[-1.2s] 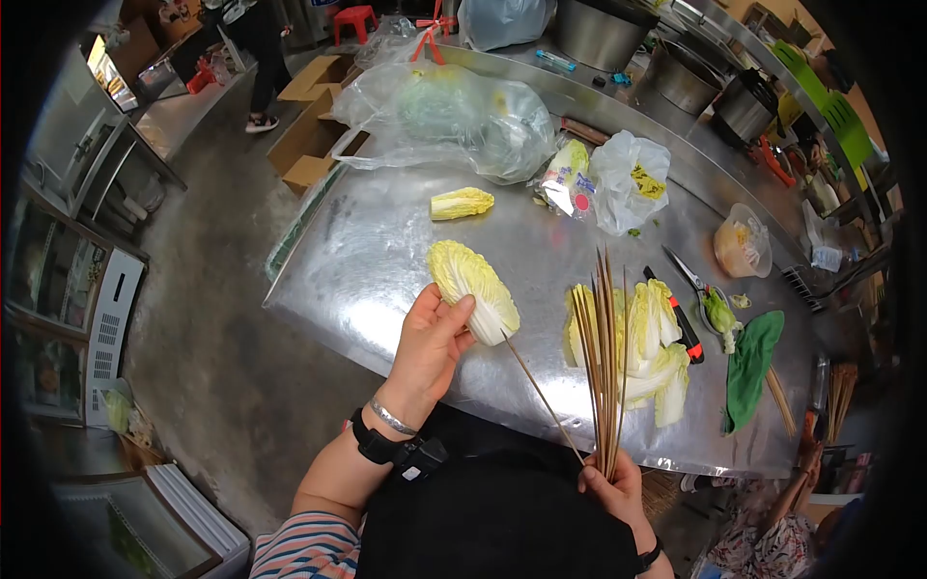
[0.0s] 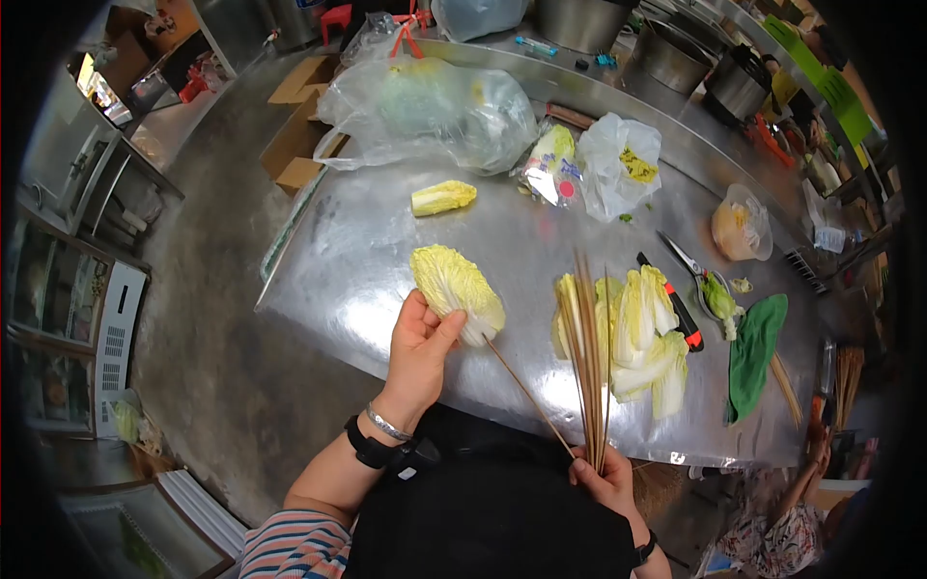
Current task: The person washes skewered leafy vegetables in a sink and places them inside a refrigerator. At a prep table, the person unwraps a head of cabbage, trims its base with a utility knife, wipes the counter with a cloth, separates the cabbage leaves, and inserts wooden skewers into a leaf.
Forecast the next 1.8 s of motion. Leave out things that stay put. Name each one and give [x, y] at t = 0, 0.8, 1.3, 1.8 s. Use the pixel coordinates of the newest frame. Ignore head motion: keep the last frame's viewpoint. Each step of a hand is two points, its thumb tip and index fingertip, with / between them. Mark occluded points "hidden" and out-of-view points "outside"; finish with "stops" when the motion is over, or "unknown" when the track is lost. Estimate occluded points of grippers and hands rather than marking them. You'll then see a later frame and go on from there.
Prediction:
cabbage leaf: [459, 292] [463, 308] [482, 326] [484, 332]
bundle of wooden skewers: [591, 369] [580, 370] [559, 369] [557, 362]
left hand: [459, 309]/[452, 281] [465, 317]/[459, 289] [479, 331]/[480, 313] [479, 330]/[483, 315]
right hand: [575, 459]/[570, 450] [568, 457]/[560, 450] [558, 453]/[552, 447] [556, 449]/[553, 442]

